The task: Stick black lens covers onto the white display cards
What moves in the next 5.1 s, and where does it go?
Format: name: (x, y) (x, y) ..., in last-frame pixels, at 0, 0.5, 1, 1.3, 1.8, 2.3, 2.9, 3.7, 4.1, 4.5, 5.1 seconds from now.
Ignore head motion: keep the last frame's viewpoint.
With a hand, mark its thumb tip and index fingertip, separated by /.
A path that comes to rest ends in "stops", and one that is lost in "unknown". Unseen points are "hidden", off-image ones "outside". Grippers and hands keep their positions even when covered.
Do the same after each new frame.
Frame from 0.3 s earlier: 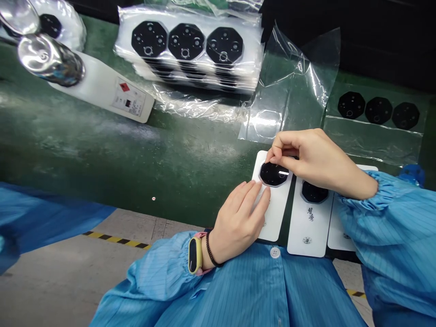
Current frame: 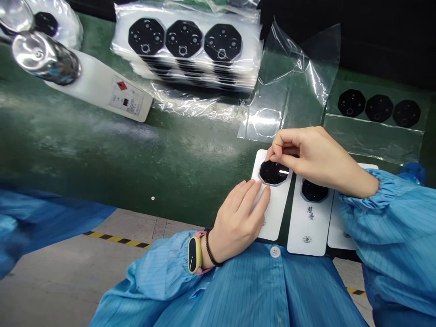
white display card: (270, 196) (270, 196) (270, 196) (270, 196) (270, 196) (270, 196) (270, 196) (270, 196) (273, 197) (274, 205) (281, 239)
black octagonal lens cover: (274, 172) (274, 171) (274, 171) (273, 171) (274, 170) (272, 167) (271, 165) (273, 167) (277, 177) (279, 188) (291, 205)
left hand: (258, 204)/(268, 190) (256, 204)/(269, 190) (258, 204)/(271, 187) (257, 203)/(269, 186) (260, 203)/(269, 187) (260, 199)/(267, 188) (259, 198)/(266, 187) (260, 199)/(267, 188) (257, 203)/(269, 195) (257, 210)/(268, 206) (276, 232)/(291, 225)
right hand: (276, 155)/(280, 162) (273, 156)/(280, 162) (275, 156)/(279, 165) (278, 154)/(273, 164) (280, 154)/(267, 155) (288, 158)/(273, 160) (289, 163)/(271, 168) (302, 155)/(283, 153) (296, 165)/(293, 157) (304, 175)/(300, 169) (307, 186)/(310, 178)

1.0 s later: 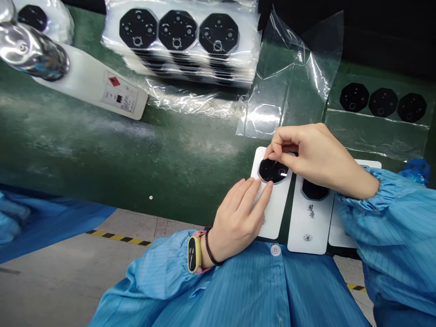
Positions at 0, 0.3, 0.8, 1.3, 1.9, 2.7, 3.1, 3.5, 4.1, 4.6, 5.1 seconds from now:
white display card: (270, 193) (270, 193) (270, 193) (270, 193) (270, 193) (270, 193) (273, 197) (273, 205) (281, 239) (288, 250) (290, 250)
black octagonal lens cover: (273, 169) (273, 169) (273, 168) (272, 165) (270, 163) (272, 164) (277, 175) (278, 186) (291, 204) (303, 213) (306, 214)
left hand: (258, 202)/(270, 186) (257, 201)/(269, 184) (259, 202)/(269, 185) (260, 198)/(266, 186) (258, 196)/(266, 185) (260, 198)/(267, 186) (256, 202)/(268, 193) (256, 209)/(268, 205) (275, 232)/(291, 225) (286, 243)/(305, 237) (288, 248)/(306, 239)
right hand: (275, 153)/(279, 162) (278, 151)/(272, 161) (280, 151)/(266, 152) (289, 155)/(272, 158) (289, 161)/(271, 166) (303, 152)/(283, 151) (296, 162)/(293, 154) (304, 172)/(301, 166) (307, 184)/(311, 176) (318, 194)/(319, 184) (321, 197)/(324, 187)

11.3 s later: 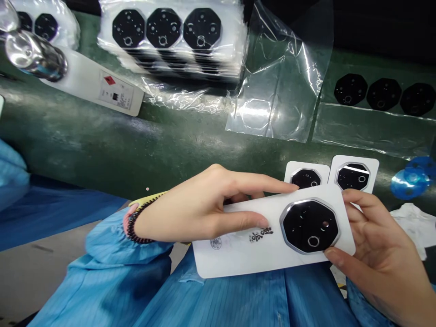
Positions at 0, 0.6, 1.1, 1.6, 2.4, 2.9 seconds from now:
white display card: (306, 178) (306, 178) (306, 178) (306, 178) (291, 204) (296, 212)
white display card: (272, 233) (301, 235) (314, 253) (320, 224) (315, 242) (338, 268)
white display card: (353, 180) (353, 180) (353, 180) (351, 208) (312, 217) (317, 223)
black octagonal lens cover: (310, 226) (328, 219) (342, 221) (324, 184) (329, 206) (347, 219)
left hand: (271, 222)/(305, 194) (317, 208)/(304, 215) (354, 225)/(322, 219) (341, 196)/(312, 184) (312, 273)/(285, 183) (312, 278)/(303, 199)
right hand: (316, 239)/(327, 199) (351, 225)/(350, 201) (360, 213)/(345, 196) (345, 258)/(379, 238) (318, 267)/(322, 256) (397, 255)/(381, 219)

